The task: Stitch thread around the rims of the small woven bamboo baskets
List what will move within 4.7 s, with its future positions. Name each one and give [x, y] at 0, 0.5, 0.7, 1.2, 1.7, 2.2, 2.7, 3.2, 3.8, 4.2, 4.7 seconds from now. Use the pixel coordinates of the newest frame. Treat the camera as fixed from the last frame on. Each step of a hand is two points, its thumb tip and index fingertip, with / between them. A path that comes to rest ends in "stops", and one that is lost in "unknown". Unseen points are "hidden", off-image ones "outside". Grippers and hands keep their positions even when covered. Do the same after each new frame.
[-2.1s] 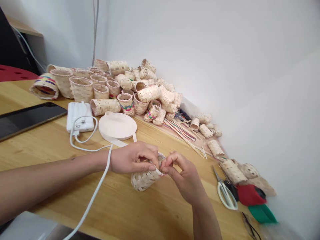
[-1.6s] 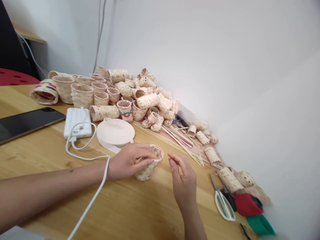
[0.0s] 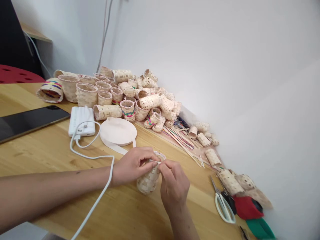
small woven bamboo basket: [150, 175] [149, 176] [150, 173] [153, 156] [153, 157] [153, 158] [153, 160] [151, 162] [149, 182] stops
thin red thread: [160, 163] [160, 163] [161, 163] [161, 162] [159, 162] [160, 160] [159, 161] [159, 170] [163, 160] [163, 169] [161, 172]
left hand: [158, 162]/[159, 167] [157, 162]/[158, 166] [157, 162]/[158, 167] [155, 158]/[159, 158] [154, 158]/[161, 153] [153, 158]/[161, 154] [154, 159]/[161, 160] [155, 159]/[162, 161] [158, 173]/[156, 175] [160, 174]/[156, 179] [161, 175]/[155, 182]
right hand: [164, 168]/[156, 166] [171, 166]/[167, 166] [166, 168]/[165, 167] [166, 163]/[164, 158] [162, 164]/[159, 160] [163, 163]/[161, 159] [162, 165]/[159, 161] [167, 177]/[163, 179] [171, 156]/[169, 154] [171, 167]/[162, 167] [172, 170]/[160, 172]

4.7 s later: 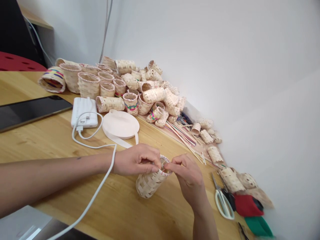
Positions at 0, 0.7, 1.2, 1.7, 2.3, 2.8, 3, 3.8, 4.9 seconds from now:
small woven bamboo basket: [151, 179] [151, 180] [150, 179] [152, 168] [150, 171] [150, 170] [150, 170] [153, 152] [144, 189]
thin red thread: [164, 167] [164, 170] [164, 167] [166, 159] [163, 159] [161, 157] [163, 157] [160, 158] [168, 161]
left hand: [164, 170]/[157, 177] [164, 173]/[158, 180] [163, 172]/[157, 177] [161, 158]/[160, 163] [160, 158]/[160, 163] [159, 156]/[159, 161] [159, 156]/[160, 161] [158, 152]/[161, 155] [160, 168]/[162, 172]
right hand: [175, 165]/[163, 167] [173, 167]/[162, 174] [170, 164]/[166, 167] [170, 160]/[165, 157] [167, 163]/[162, 162] [165, 160]/[161, 161] [168, 161]/[165, 162] [166, 167]/[166, 169] [179, 157]/[181, 158]

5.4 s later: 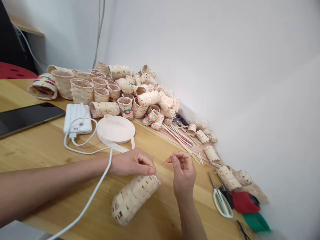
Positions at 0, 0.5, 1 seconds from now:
small woven bamboo basket: [135, 197] [141, 191] [133, 196]
left hand: [158, 174]/[151, 183] [160, 161]/[164, 159] [159, 165]/[154, 171]
right hand: [172, 155]/[174, 155] [167, 160]/[166, 156] [162, 161]/[157, 159]

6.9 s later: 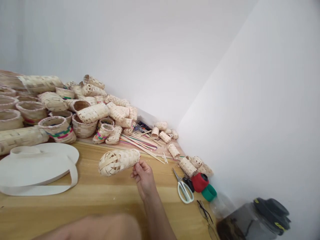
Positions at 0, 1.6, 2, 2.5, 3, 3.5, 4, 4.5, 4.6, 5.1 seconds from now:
small woven bamboo basket: [119, 161] [112, 165] [105, 199] [89, 216] [90, 208] [88, 209] [87, 211] [84, 212] [84, 213] [84, 215]
thin red thread: hidden hidden hidden [116, 181] [116, 180] [105, 184] [105, 186] [104, 188] [103, 189] [101, 194]
right hand: [136, 164]/[134, 165] [130, 168]/[129, 168] [124, 180]/[124, 180] [115, 184]/[115, 185] [119, 179]/[117, 179] [110, 186]/[105, 187] [109, 186]/[103, 188] [109, 189]/[103, 191] [108, 191]/[103, 193] [107, 195]/[101, 198]

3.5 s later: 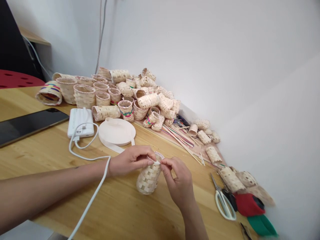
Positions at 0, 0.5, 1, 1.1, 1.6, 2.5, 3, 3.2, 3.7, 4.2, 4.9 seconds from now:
small woven bamboo basket: [149, 176] [149, 176] [147, 177] [147, 177] [147, 179] [147, 179] [148, 176] [148, 177] [147, 177] [146, 179] [145, 181]
thin red thread: [160, 162] [160, 164] [159, 165] [159, 166] [157, 168] [158, 167] [165, 162] [165, 163] [157, 164] [165, 163] [162, 168]
left hand: [155, 163]/[156, 165] [156, 165]/[158, 167] [156, 164]/[157, 170] [156, 164]/[157, 171] [155, 166]/[153, 173] [154, 167]/[154, 169] [156, 163]/[154, 169] [155, 166]/[153, 169] [156, 166]/[152, 170] [156, 165]/[156, 169] [156, 167]/[153, 173]
right hand: [163, 165]/[160, 164] [163, 165]/[159, 165] [163, 167]/[159, 167] [162, 168]/[159, 168] [162, 172]/[158, 172] [162, 171]/[158, 171] [173, 164]/[165, 162] [172, 164]/[165, 162] [164, 168]/[156, 166] [170, 165]/[163, 163] [169, 166]/[161, 168]

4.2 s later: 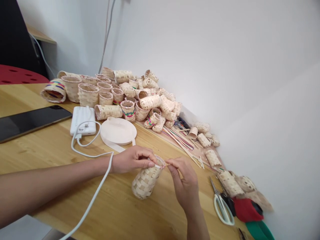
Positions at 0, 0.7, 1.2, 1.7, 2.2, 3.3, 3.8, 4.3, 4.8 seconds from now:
small woven bamboo basket: [147, 179] [146, 181] [145, 181] [145, 181] [145, 177] [148, 166] [148, 157] [146, 166] [145, 178]
thin red thread: [166, 164] [163, 169] [162, 170] [164, 167] [160, 160] [160, 163] [148, 167] [166, 166] [159, 165]
left hand: [157, 166]/[156, 169] [157, 168]/[153, 174] [157, 169]/[154, 174] [156, 168]/[154, 173] [155, 160]/[154, 166] [155, 160]/[157, 163] [153, 156]/[154, 159] unknown
right hand: [170, 166]/[164, 164] [170, 167]/[162, 168] [167, 168]/[161, 171] [166, 166]/[161, 166] [165, 165]/[159, 162] [166, 167]/[163, 165] [155, 174]/[151, 174] [174, 167]/[166, 161] [171, 168]/[159, 163]

